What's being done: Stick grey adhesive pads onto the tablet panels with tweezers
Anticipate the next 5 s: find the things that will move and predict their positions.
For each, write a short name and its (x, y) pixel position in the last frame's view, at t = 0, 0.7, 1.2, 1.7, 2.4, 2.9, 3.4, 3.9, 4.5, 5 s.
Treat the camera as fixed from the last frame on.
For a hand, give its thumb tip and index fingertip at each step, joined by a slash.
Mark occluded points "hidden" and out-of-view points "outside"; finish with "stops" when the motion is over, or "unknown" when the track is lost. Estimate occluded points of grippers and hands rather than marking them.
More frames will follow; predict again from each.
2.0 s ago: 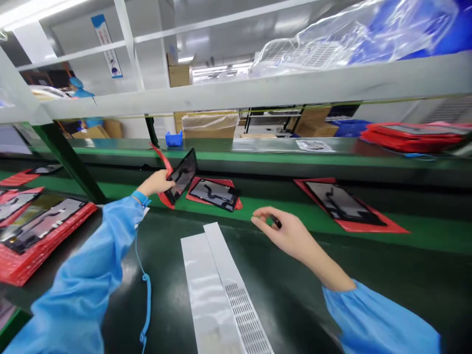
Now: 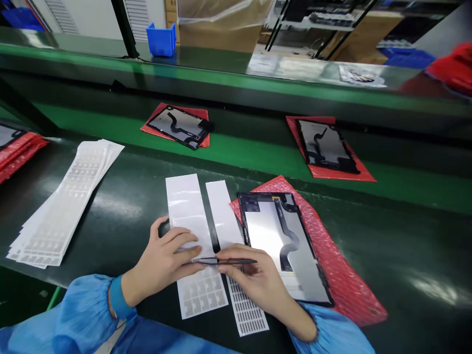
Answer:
black tweezers: (229, 261) (225, 260) (290, 215) (281, 210) (280, 208) (279, 208) (278, 207) (277, 251) (275, 250) (273, 251)
left hand: (204, 263)/(201, 251) (205, 264)/(201, 250) (233, 256)/(228, 246) (247, 232)/(251, 230) (245, 233)/(251, 228) (249, 237)/(250, 222) (255, 255)/(253, 220) (257, 277)/(246, 251) (251, 266)/(241, 252) (250, 267)/(241, 250)
right hand: (218, 265)/(215, 259) (217, 263)/(215, 256) (284, 215)/(299, 204) (276, 208)/(290, 200) (274, 207)/(287, 200) (274, 207)/(286, 198) (273, 207)/(285, 194) (269, 260)/(268, 250) (263, 258)/(263, 249) (262, 257)/(261, 250)

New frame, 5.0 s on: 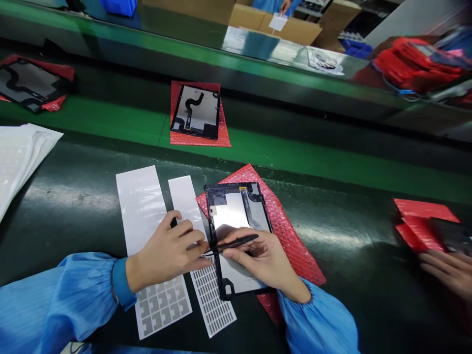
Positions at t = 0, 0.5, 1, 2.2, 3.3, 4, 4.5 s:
black tweezers: (234, 244) (233, 245) (233, 244) (238, 245) (237, 242) (242, 204) (242, 204)
left hand: (212, 262)/(204, 245) (212, 261)/(205, 244) (213, 259)/(204, 244) (214, 263)/(208, 244) (210, 262)/(200, 249) (216, 247)/(218, 230) (217, 248)/(218, 230)
right hand: (222, 252)/(222, 244) (220, 253)/(221, 244) (221, 253)/(223, 243) (226, 254)/(226, 243) (227, 249)/(230, 243) (232, 208)/(236, 205) (231, 208)/(235, 206)

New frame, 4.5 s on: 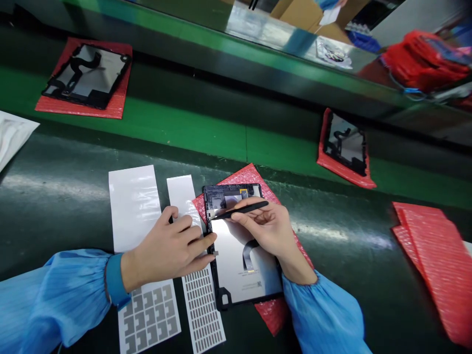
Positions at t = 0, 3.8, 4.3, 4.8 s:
tablet panel with black flex cable: (87, 75) (41, 15) hidden (274, 244)
red bubble wrap sleeve: (84, 105) hidden hidden (253, 296)
black tweezers: (242, 209) hidden hidden (315, 222)
left hand: (213, 256)/(215, 236) outside unknown

